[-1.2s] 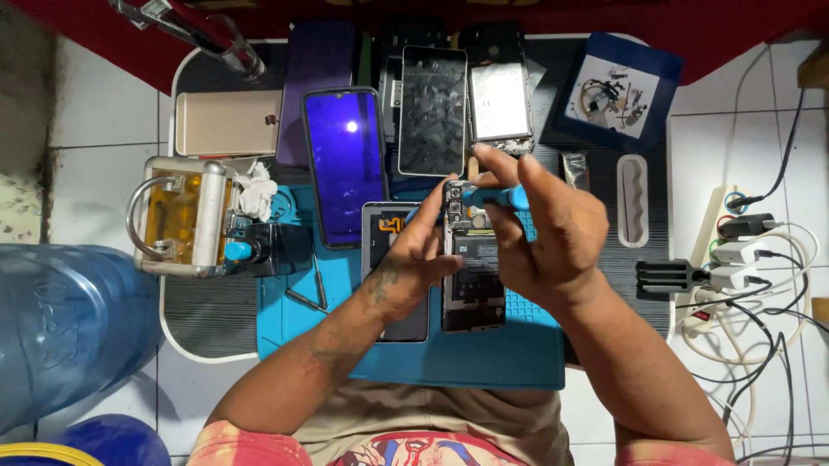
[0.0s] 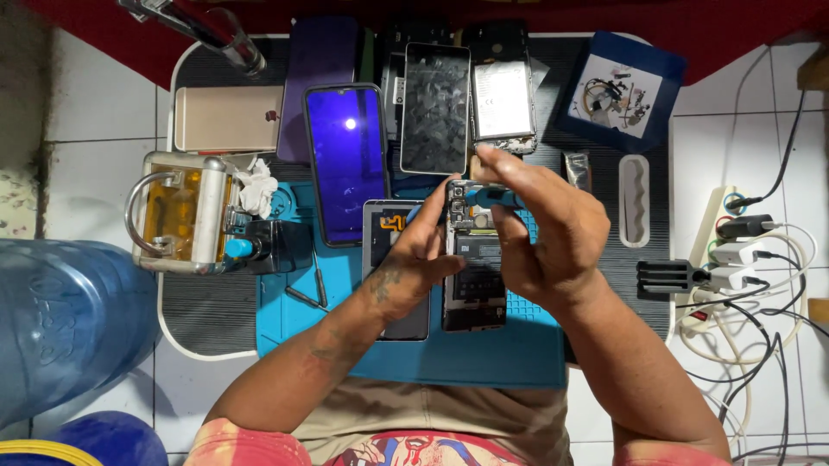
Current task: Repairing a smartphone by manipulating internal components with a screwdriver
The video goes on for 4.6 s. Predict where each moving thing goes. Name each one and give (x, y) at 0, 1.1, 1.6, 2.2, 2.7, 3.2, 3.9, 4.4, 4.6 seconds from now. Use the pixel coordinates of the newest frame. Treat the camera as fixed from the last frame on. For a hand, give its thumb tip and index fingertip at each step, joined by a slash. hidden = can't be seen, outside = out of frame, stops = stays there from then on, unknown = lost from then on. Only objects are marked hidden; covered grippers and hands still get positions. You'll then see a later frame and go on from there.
blue precision screwdriver: (491, 197) (485, 195) (485, 197) (491, 202) (505, 200) (493, 198) (501, 201) (537, 201) (553, 200)
left hand: (479, 257)/(470, 165) (483, 257)/(470, 160) (483, 255)/(468, 160) (484, 261)/(476, 167) (482, 265)/(476, 165) (482, 264)/(471, 165) (481, 264)/(471, 164) (476, 261)/(456, 165) (471, 259)/(451, 167)
right hand: (496, 201)/(495, 168) (490, 204)/(486, 175) (486, 205)/(486, 172) (493, 207)/(492, 182) (512, 210)/(552, 159) (497, 209)/(509, 171) (511, 207)/(521, 167) (540, 203)/(593, 156) (566, 204)/(618, 159)

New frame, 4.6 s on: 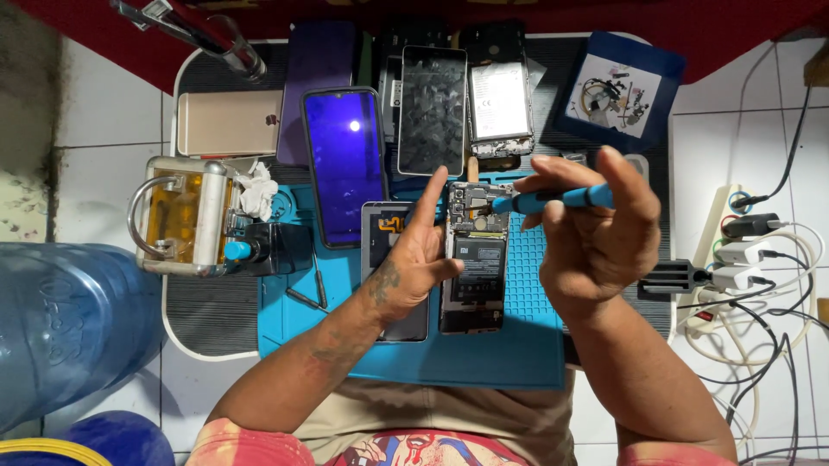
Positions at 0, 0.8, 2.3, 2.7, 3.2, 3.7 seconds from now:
blue precision screwdriver: (543, 201) (515, 199) (497, 209) (555, 175) (535, 172) (547, 173)
left hand: (465, 261)/(446, 168) (472, 263)/(450, 172) (461, 263)/(454, 170) (455, 256)/(474, 209) (455, 241)/(465, 243) (460, 243)/(462, 249)
right hand: (557, 205)/(606, 160) (529, 202)/(559, 164) (504, 223)/(525, 192) (575, 161)/(626, 91) (549, 153)/(574, 89) (565, 153)/(608, 125)

